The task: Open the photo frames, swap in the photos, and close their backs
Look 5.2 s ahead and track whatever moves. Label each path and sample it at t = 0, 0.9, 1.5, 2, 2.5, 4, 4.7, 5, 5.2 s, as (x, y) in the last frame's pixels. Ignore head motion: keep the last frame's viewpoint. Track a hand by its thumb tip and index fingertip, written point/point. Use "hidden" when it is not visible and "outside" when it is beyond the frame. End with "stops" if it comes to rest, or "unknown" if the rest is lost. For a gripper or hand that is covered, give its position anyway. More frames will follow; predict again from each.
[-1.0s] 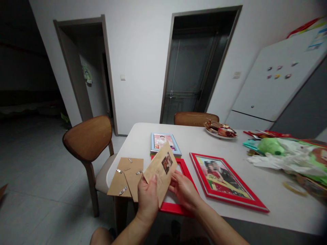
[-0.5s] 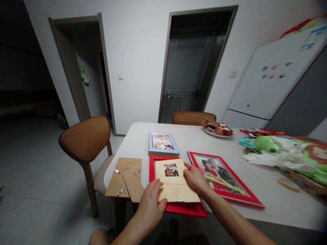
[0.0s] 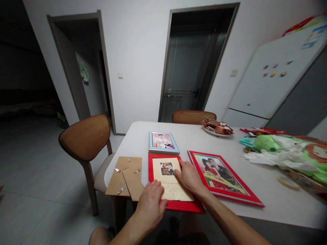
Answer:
red picture frame: (173, 181) (173, 181) (173, 181) (173, 181) (173, 181) (167, 185) (175, 164) (201, 166) (225, 168)
purple couple photo: (171, 178) (172, 177) hidden hidden hidden hidden hidden (197, 163) (222, 167)
brown backing board with stand: (126, 177) (139, 170) (168, 178) (167, 178) (167, 178) (167, 185) (167, 160) hidden hidden
left hand: (164, 202)/(166, 191) (132, 192)/(134, 178) (167, 201)/(167, 194) (169, 213)/(164, 200) (168, 213)/(163, 198) (164, 223)/(160, 203) (173, 187)/(171, 179) (186, 170)/(176, 155) (202, 187)/(203, 171)
right hand: (178, 169)/(178, 164) (152, 189)/(146, 170) (183, 195)/(177, 185) (179, 176)/(176, 175) (176, 192)/(169, 185) (162, 161)/(163, 164) (183, 174)/(178, 170) (206, 169)/(206, 162) (235, 170)/(235, 161)

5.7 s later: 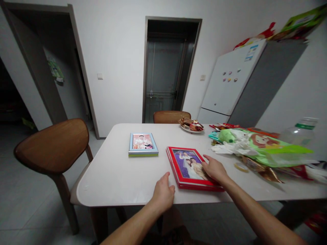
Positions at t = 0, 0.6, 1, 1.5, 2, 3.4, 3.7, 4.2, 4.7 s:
light blue picture frame: (143, 143) (141, 144) (136, 158) (111, 149) (133, 178) (137, 185) stops
pink portrait photo: (143, 142) (141, 144) (137, 156) hidden hidden hidden hidden hidden hidden
brown backing board with stand: hidden hidden hidden (113, 150) (132, 177) (136, 182) stops
left hand: (171, 186)/(170, 172) (135, 173)/(136, 162) (139, 169)/(143, 162) (111, 155)/(110, 149) (118, 184)/(113, 173) (124, 201)/(124, 184) (122, 203)/(125, 183) (123, 201)/(125, 182) (123, 200)/(125, 182)
right hand: (201, 161)/(199, 155) (148, 157)/(145, 153) (150, 172)/(146, 164) (149, 162)/(145, 159) unknown

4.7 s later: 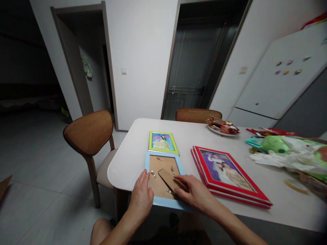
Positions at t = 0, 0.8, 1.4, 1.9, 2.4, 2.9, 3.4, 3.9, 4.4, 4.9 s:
light blue picture frame: (166, 178) (168, 186) (171, 178) (167, 176) (170, 179) stops
pink portrait photo: hidden hidden (170, 177) (166, 170) (140, 171) (141, 174) (145, 157) (174, 177) (168, 176) (166, 177)
brown backing board with stand: (165, 176) (159, 165) (128, 171) (121, 172) (121, 172) (121, 172) (121, 172) (121, 172) (121, 172) (126, 173)
left hand: (149, 188)/(150, 173) (149, 169)/(146, 160) (114, 170)/(112, 163) (171, 189)/(171, 164) (128, 179)/(127, 170) (139, 198)/(143, 177) (142, 170)/(144, 161) (160, 204)/(159, 182) (165, 210)/(163, 192) (118, 193)/(124, 174)
right hand: (175, 188)/(172, 178) (174, 176)/(170, 163) (186, 175)/(185, 162) (178, 168)/(182, 153) (184, 175)/(183, 166) (170, 175)/(167, 164) (162, 163)/(163, 155) (183, 169)/(177, 160) (175, 168)/(176, 159) (169, 172)/(168, 169)

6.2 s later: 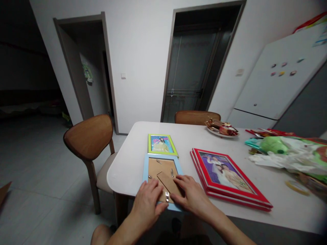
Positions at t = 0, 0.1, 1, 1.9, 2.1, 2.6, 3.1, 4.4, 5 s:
light blue picture frame: (163, 180) (163, 180) (164, 179) (164, 179) (164, 179) (163, 179) (163, 179) (164, 175) (227, 162)
left hand: (167, 205)/(166, 191) (163, 209)/(160, 189) (161, 211)/(159, 199) (159, 211)/(158, 199) (159, 210)/(158, 197) (159, 211)/(159, 190) (159, 210)/(159, 194) (163, 205)/(168, 187) (209, 175)/(197, 156)
right hand: (173, 193)/(172, 180) (173, 193)/(171, 179) (168, 197)/(164, 196) (175, 181)/(169, 174) (175, 172)/(173, 175) (162, 177)/(157, 175) (158, 170)/(154, 170) (184, 163)/(179, 161) (240, 163)/(236, 156)

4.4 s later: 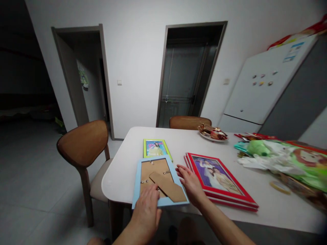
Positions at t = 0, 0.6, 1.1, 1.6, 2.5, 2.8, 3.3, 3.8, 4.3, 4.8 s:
light blue picture frame: (158, 180) (215, 166) (216, 173) (218, 174) stops
pink portrait photo: hidden (213, 163) (215, 171) (217, 173) stops
lime green picture frame: (156, 149) (156, 149) (156, 149) (157, 150) (152, 172) (155, 177) (157, 180) stops
small brown backing board with stand: hidden hidden hidden hidden (154, 172) (155, 176) (156, 179) stops
left hand: (157, 210)/(163, 192) (200, 179)/(189, 161) (187, 182)/(185, 171) (156, 175)/(155, 164) (150, 181)/(139, 166) (144, 196)/(136, 179) (147, 205)/(148, 193) (146, 207)/(149, 190) stops
right hand: (177, 168)/(173, 166) (228, 166)/(224, 160) (221, 167)/(222, 159) (162, 166)/(158, 158) (164, 177)/(162, 166) (160, 188)/(155, 178) (157, 193)/(152, 189) (145, 176)/(144, 176) (168, 176)/(164, 176) (165, 172)/(162, 174)

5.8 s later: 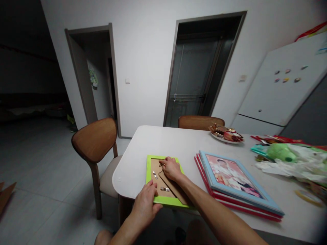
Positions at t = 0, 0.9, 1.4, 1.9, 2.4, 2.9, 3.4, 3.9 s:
lime green picture frame: (167, 179) (176, 184) (170, 180) (168, 179) (173, 175) (172, 183) stops
blue photo of woman in yellow dress: hidden hidden (169, 179) (167, 178) (161, 160) (147, 177) (149, 178) (149, 168)
small brown backing board with stand: (165, 178) (158, 171) (134, 177) (130, 175) stops
left hand: (158, 207)/(159, 187) (147, 175)/(145, 167) (122, 178)/(122, 171) (174, 198)/(170, 180) (157, 179)/(159, 163) (135, 188)/(134, 178) (138, 191)/(138, 181) (150, 185)/(155, 169)
right hand: (163, 164)/(161, 161) (166, 174)/(164, 165) (186, 181)/(186, 168) (186, 175)/(185, 166) (183, 173)/(183, 163) (188, 182)/(187, 174) (171, 178)/(169, 169) (159, 165)/(158, 157)

